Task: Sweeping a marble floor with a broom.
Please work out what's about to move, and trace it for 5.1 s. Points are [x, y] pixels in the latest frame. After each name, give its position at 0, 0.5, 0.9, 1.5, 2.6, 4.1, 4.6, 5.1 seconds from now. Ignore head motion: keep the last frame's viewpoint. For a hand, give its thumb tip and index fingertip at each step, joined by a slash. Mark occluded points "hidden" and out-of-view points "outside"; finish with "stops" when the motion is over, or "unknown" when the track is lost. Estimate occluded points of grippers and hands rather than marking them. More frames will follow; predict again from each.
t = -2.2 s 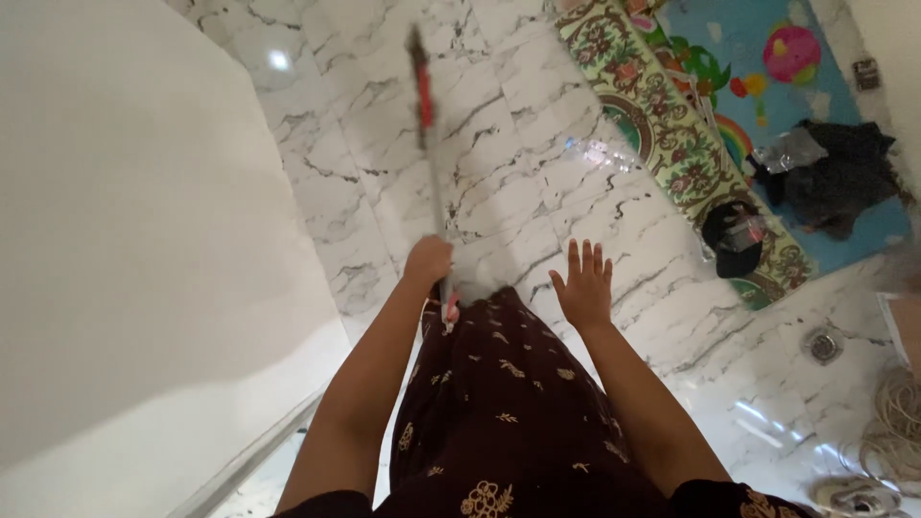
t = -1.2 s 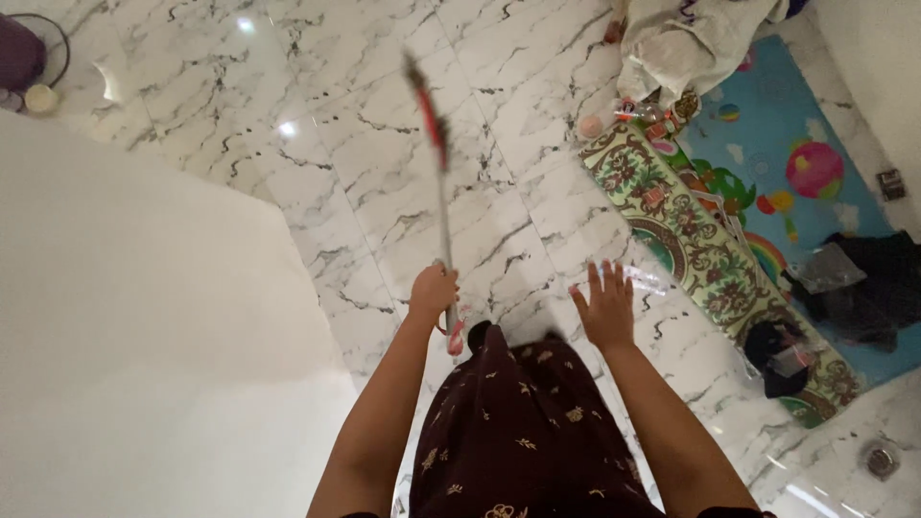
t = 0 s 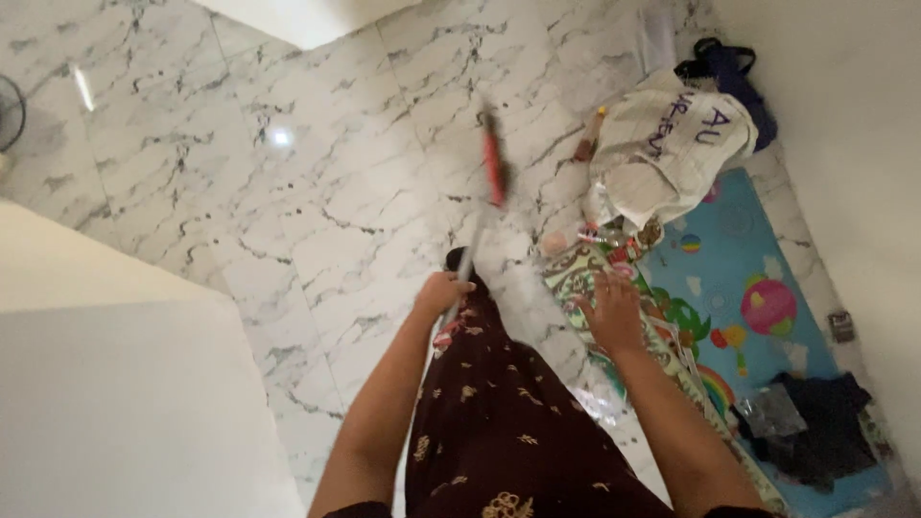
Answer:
red-headed broom with white handle: [479, 227] [429, 141] [402, 60] [465, 17] outside [320, 24] [473, 112] [367, 192]
left hand: [473, 289]/[462, 291] [412, 188]/[414, 191] [419, 112]/[413, 124] [457, 58]/[457, 67] [380, 0]/[384, 10] [467, 24]/[466, 62] [495, 105]/[492, 140] [521, 180]/[521, 213]
right hand: [576, 296]/[598, 271] [530, 162]/[548, 143] [525, 101]/[543, 83] outside outside outside [441, 45]/[454, 50] [425, 143]/[427, 136]

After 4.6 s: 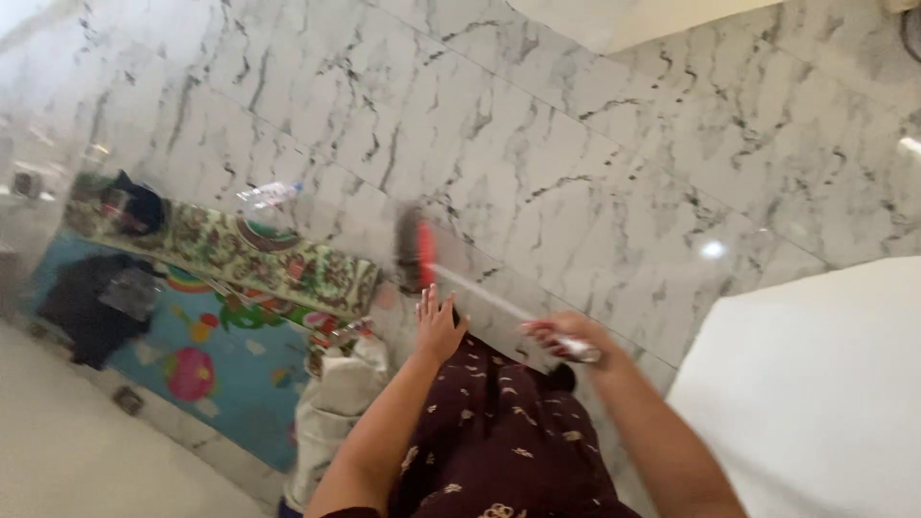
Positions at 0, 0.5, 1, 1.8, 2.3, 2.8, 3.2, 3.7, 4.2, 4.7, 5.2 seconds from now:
red-headed broom with white handle: [475, 289] [511, 162] [371, 122] outside outside outside outside [525, 11] [591, 89] outside outside
left hand: [468, 318]/[450, 289] [397, 269]/[378, 245] [362, 165]/[340, 143] [301, 2]/outside outside outside outside [423, 56]/[438, 30] [472, 45]/[495, 22] outside outside
right hand: [543, 322]/[531, 329] [500, 242]/[502, 248] [433, 156]/[435, 164] outside outside outside [450, 32]/[441, 36] [493, 78]/[489, 86] [544, 129]/[545, 141] [562, 25]/[553, 34] [621, 25]/[642, 38]

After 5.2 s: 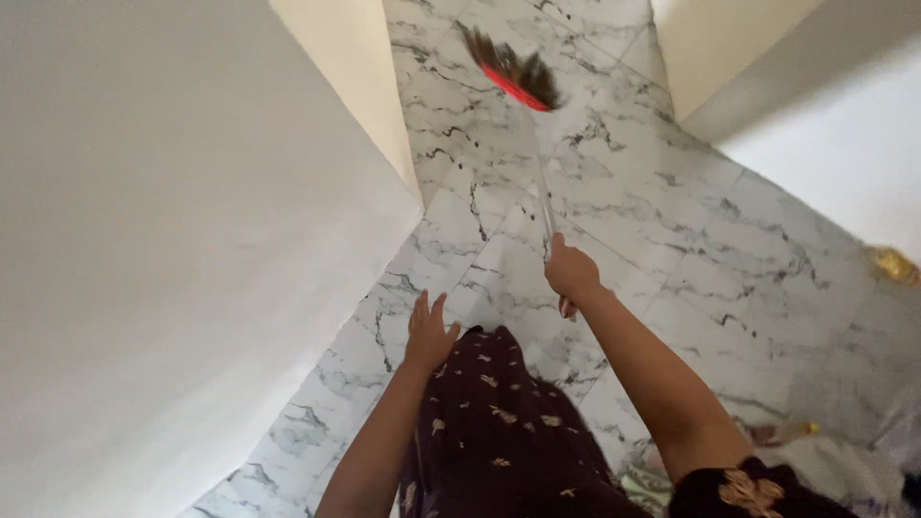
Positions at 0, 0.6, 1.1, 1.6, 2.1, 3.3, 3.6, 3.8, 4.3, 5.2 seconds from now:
red-headed broom with white handle: [540, 170] [629, 262] [679, 243] [743, 182] [717, 131] [745, 107] [705, 68] [654, 118] [577, 141] [550, 24]
left hand: [459, 326]/[444, 294] [562, 311]/[548, 276] [641, 298]/[622, 261] [657, 257]/[641, 219] [686, 139]/[661, 108] [723, 219]/[681, 223] [700, 238]/[659, 249] [675, 236]/[634, 236] [565, 251]/[529, 245] [536, 107]/[504, 106]
right hand: [553, 263]/[562, 241] [678, 302]/[687, 307] [738, 296]/[733, 294] [752, 230]/[741, 249] [793, 160]/[790, 171] [812, 87]/[817, 95] [750, 115]/[765, 119] [724, 135]/[737, 138] [649, 149]/[662, 153] [593, 45]/[607, 47]

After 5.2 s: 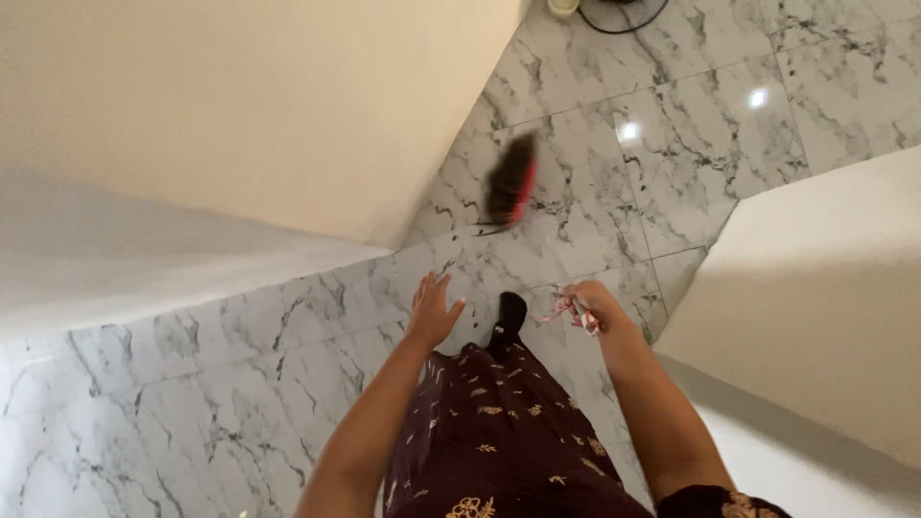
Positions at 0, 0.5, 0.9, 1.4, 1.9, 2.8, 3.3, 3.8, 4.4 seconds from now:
red-headed broom with white handle: [541, 239] [499, 178] [579, 213] [458, 313] [519, 353] [599, 415] [545, 485] [498, 475] [365, 506]
left hand: [465, 301]/[448, 274] [487, 283]/[473, 255] [489, 298]/[481, 271] [436, 353]/[437, 325] [406, 409]/[409, 378] [482, 509]/[476, 473] outside/[483, 509] outside outside
right hand: [559, 286]/[566, 299] [526, 243]/[529, 247] [570, 291]/[576, 300] [488, 373]/[488, 378] [503, 437]/[515, 425] [587, 485]/[597, 471] outside outside outside

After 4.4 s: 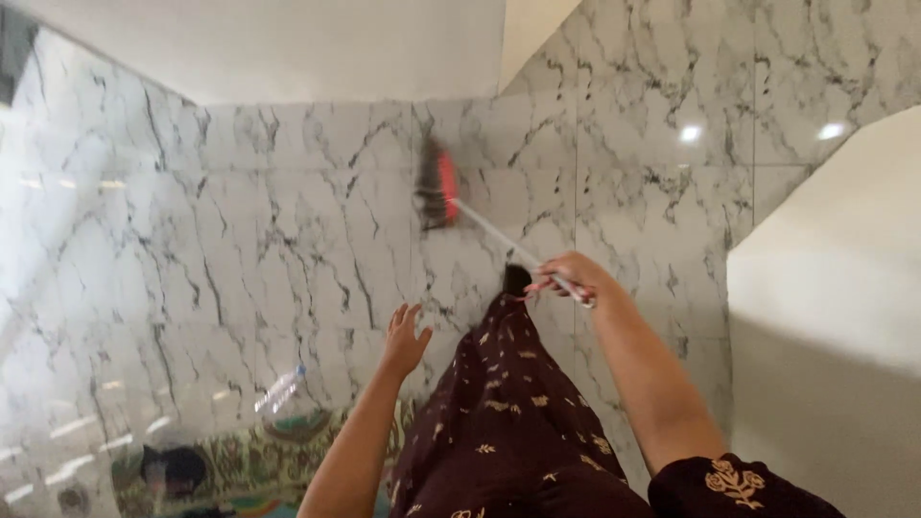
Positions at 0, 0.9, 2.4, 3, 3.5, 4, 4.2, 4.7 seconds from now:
red-headed broom with white handle: [491, 230] [612, 222] [574, 340] [605, 265] [592, 483] [629, 403] [645, 426] outside
left hand: [432, 326]/[419, 300] [552, 223]/[555, 194] [512, 293]/[533, 293] [534, 265]/[532, 250] [552, 437]/[553, 441] [577, 409]/[572, 403] [582, 427]/[585, 425] [628, 517]/outside
right hand: [538, 268]/[539, 275] [647, 279]/[653, 291] [564, 373]/[579, 400] [539, 390]/[561, 415] outside outside outside outside

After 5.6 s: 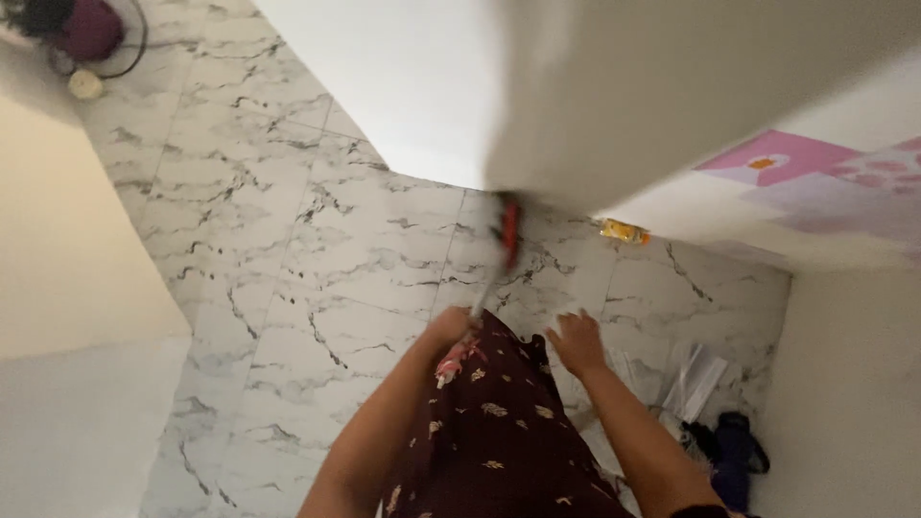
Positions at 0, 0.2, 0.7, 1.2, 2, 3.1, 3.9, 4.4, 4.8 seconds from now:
red-headed broom with white handle: [489, 285] [510, 297] [383, 297] [470, 291] [241, 342] [306, 437] outside outside outside
left hand: [479, 326]/[478, 329] [495, 332]/[492, 339] [445, 329]/[436, 328] [445, 355]/[439, 332] [275, 413]/[230, 397] [384, 482]/[356, 515] outside outside outside
right hand: [545, 330]/[557, 316] [575, 342]/[590, 328] [502, 343]/[504, 331] [488, 351]/[494, 356] [324, 369]/[331, 369] [364, 391]/[370, 381] [390, 482]/[399, 473] outside [294, 495]/[300, 488]

